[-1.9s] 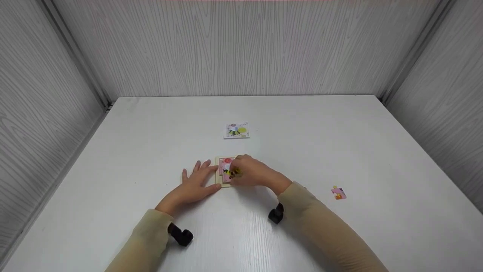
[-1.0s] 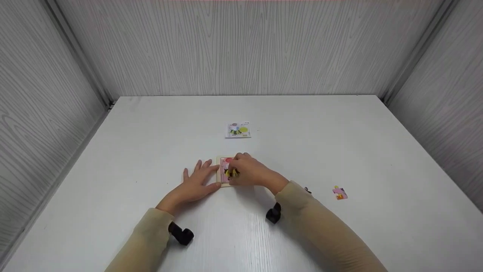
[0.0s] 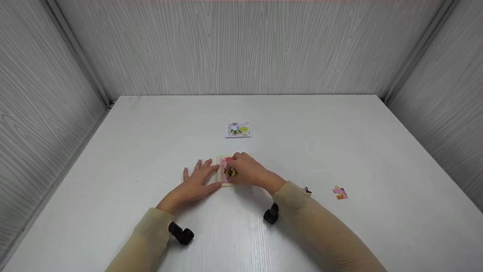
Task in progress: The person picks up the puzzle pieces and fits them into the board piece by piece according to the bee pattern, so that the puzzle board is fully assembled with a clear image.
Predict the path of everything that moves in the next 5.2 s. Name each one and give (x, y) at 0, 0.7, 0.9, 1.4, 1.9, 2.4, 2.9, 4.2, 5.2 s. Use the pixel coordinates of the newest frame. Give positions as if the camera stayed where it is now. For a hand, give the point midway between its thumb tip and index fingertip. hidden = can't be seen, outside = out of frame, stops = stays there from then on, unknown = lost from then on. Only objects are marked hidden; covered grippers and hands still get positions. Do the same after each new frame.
right hand: (226, 173) (226, 173) (228, 174) (226, 173) (225, 173) (225, 173) (227, 171) (224, 176) (241, 174)

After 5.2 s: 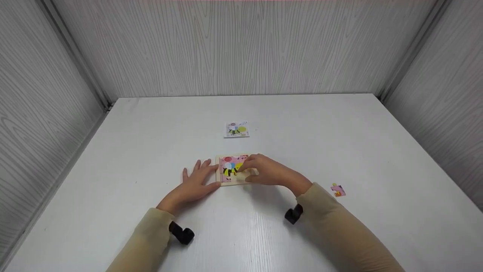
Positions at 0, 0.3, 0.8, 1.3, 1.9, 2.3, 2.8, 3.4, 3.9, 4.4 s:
right hand: (240, 174) (251, 174) (281, 175) (297, 180) (304, 187) (302, 189) (304, 191) (305, 192) (302, 190) (299, 192)

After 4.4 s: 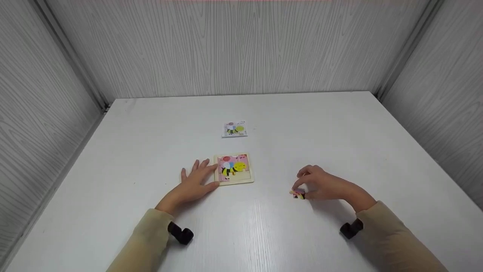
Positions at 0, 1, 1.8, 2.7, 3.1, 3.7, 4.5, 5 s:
pink puzzle piece with bee stripes: (298, 193) (298, 191) (300, 192) (298, 191) (299, 191) (296, 186) (280, 178) (265, 177)
right hand: (297, 190) (297, 189) (298, 188) (295, 187) (296, 186) (295, 184) (279, 175) (263, 173)

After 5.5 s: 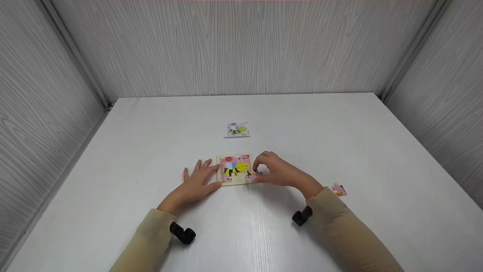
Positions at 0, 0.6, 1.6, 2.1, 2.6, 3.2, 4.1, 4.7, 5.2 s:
pink puzzle piece with bee stripes: (253, 176) (238, 175) stops
right hand: (251, 172) (238, 171) (234, 172) (231, 172) (230, 174) (231, 173) (240, 161) (262, 159) (284, 158)

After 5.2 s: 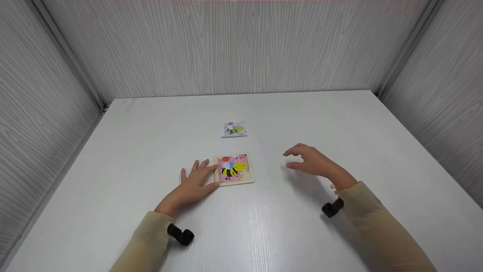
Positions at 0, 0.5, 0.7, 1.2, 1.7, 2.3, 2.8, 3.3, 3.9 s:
pink and orange corner puzzle piece: (334, 188) (334, 188) (334, 188) (334, 188) (334, 188) (337, 189) (335, 186) (321, 180) (301, 178)
right hand: (281, 158) (299, 163) (306, 166) (323, 172) (332, 180) (336, 187) (334, 185) (320, 177) (299, 175)

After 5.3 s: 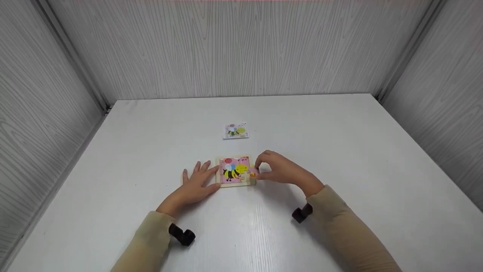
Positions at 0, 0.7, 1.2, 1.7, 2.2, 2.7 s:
pink and orange corner puzzle piece: (254, 173) (246, 177) stops
right hand: (252, 171) (245, 173) stops

